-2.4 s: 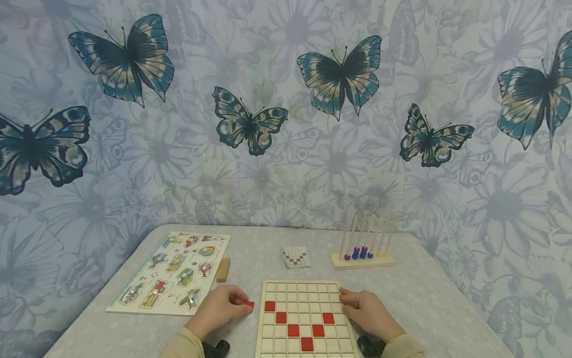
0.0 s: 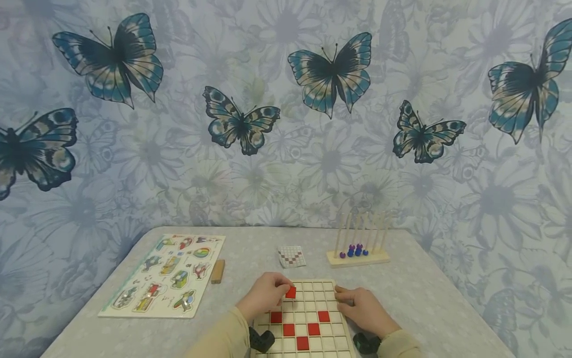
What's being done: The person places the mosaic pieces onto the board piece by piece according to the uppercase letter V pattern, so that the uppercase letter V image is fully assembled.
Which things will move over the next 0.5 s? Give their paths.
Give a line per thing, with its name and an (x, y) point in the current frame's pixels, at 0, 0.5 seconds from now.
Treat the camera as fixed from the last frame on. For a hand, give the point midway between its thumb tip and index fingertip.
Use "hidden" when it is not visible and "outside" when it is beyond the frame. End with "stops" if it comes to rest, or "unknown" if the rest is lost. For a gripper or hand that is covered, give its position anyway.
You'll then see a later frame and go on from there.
red square mosaic tile: (290, 292) (324, 297)
left hand: (285, 287) (315, 292)

